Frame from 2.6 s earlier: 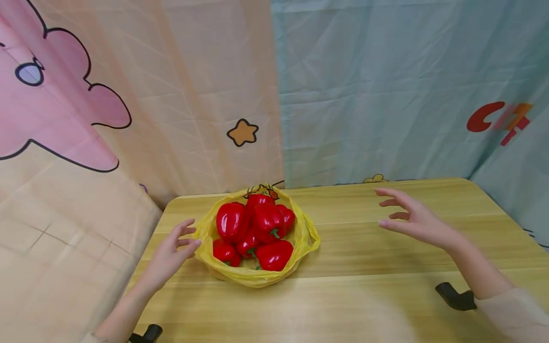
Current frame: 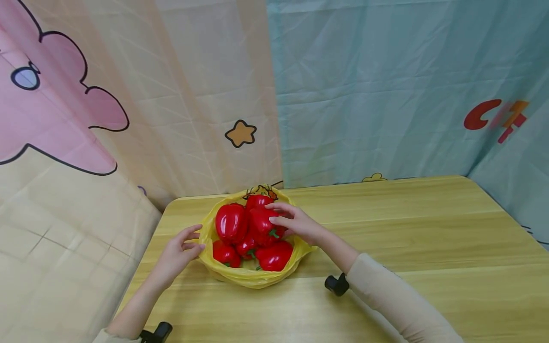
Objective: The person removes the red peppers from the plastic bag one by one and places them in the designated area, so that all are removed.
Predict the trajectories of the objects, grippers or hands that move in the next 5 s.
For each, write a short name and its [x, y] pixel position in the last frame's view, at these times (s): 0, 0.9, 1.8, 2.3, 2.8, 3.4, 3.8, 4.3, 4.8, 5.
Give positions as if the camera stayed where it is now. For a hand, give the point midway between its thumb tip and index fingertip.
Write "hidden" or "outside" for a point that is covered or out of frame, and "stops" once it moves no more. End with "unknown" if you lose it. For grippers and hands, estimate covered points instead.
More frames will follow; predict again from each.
red bell pepper: [265, 224] [269, 217] [293, 199] [319, 199] [336, 205] [341, 211] [341, 212] [340, 204] [334, 198] [333, 197]
right hand: [266, 215] [272, 204] [299, 188] [324, 188] [340, 194] [346, 200] [347, 201] [345, 194] [336, 188] [334, 187]

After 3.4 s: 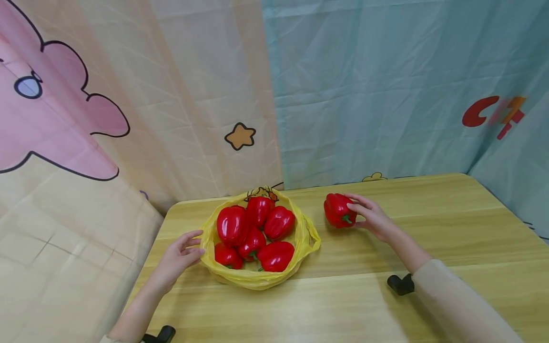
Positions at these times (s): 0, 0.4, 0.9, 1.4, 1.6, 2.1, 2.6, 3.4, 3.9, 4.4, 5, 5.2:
red bell pepper: [341, 211] [340, 212] [339, 204] [333, 198] [332, 197] stops
right hand: [346, 200] [347, 200] [345, 194] [336, 188] [334, 187] [332, 184] [338, 177] [309, 173] [279, 181] [255, 193] [235, 206] [231, 211]

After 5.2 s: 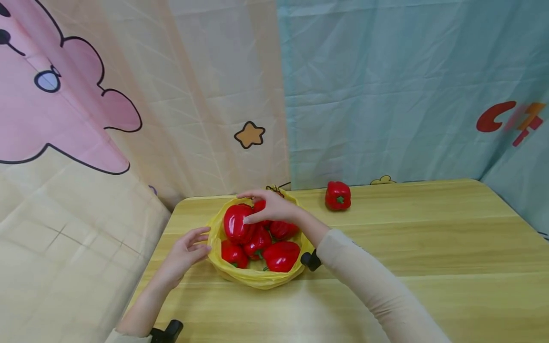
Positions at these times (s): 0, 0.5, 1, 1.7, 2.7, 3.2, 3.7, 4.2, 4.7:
red bell pepper: [239, 223] [239, 223] [239, 223] [239, 223] [245, 215] [257, 206] [272, 201] [289, 196] [308, 194]
right hand: [238, 209] [234, 220] [234, 225] [233, 226] [240, 216] [253, 208] [269, 202] [286, 200] [306, 197]

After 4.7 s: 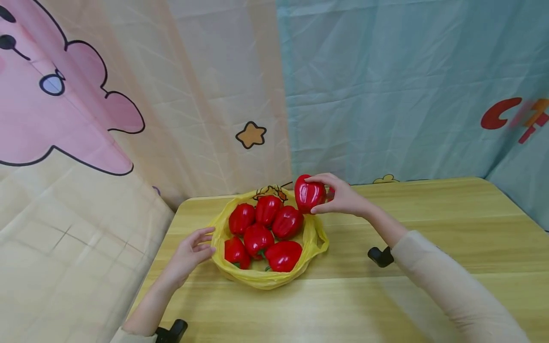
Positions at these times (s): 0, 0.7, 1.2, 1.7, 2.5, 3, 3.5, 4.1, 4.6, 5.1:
red bell pepper: [310, 193] [336, 194] [349, 198] [359, 198] [368, 201] [369, 203] [368, 198] [366, 192] [369, 192] [369, 195]
right hand: [307, 197] [334, 197] [348, 199] [358, 200] [367, 201] [367, 201] [365, 197] [365, 192] [367, 191] [371, 186]

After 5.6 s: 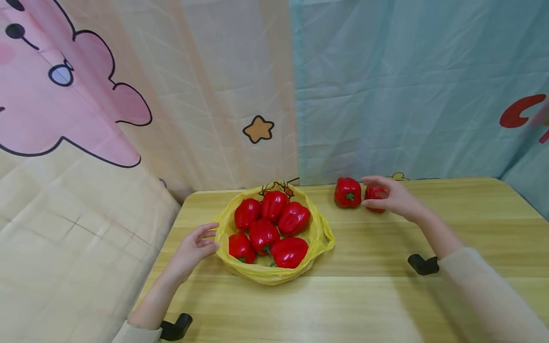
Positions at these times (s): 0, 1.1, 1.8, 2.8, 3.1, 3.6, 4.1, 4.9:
right hand: [362, 192] [303, 225] [287, 238] [284, 258] [285, 260] [285, 260] [283, 254] [287, 243]

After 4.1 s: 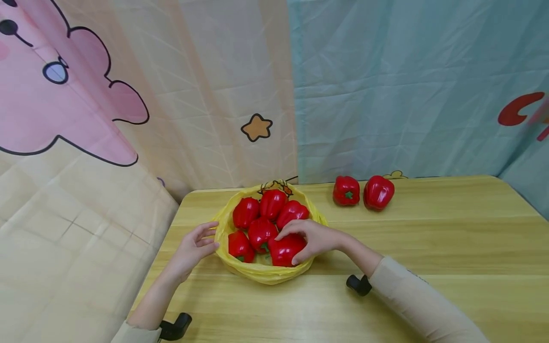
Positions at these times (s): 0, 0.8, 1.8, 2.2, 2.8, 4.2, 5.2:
red bell pepper: [287, 251] [291, 241] [302, 227] [309, 224] [319, 219] [370, 209] [403, 212]
right hand: [282, 253] [286, 242] [298, 228] [306, 224] [317, 220] [369, 209] [402, 211]

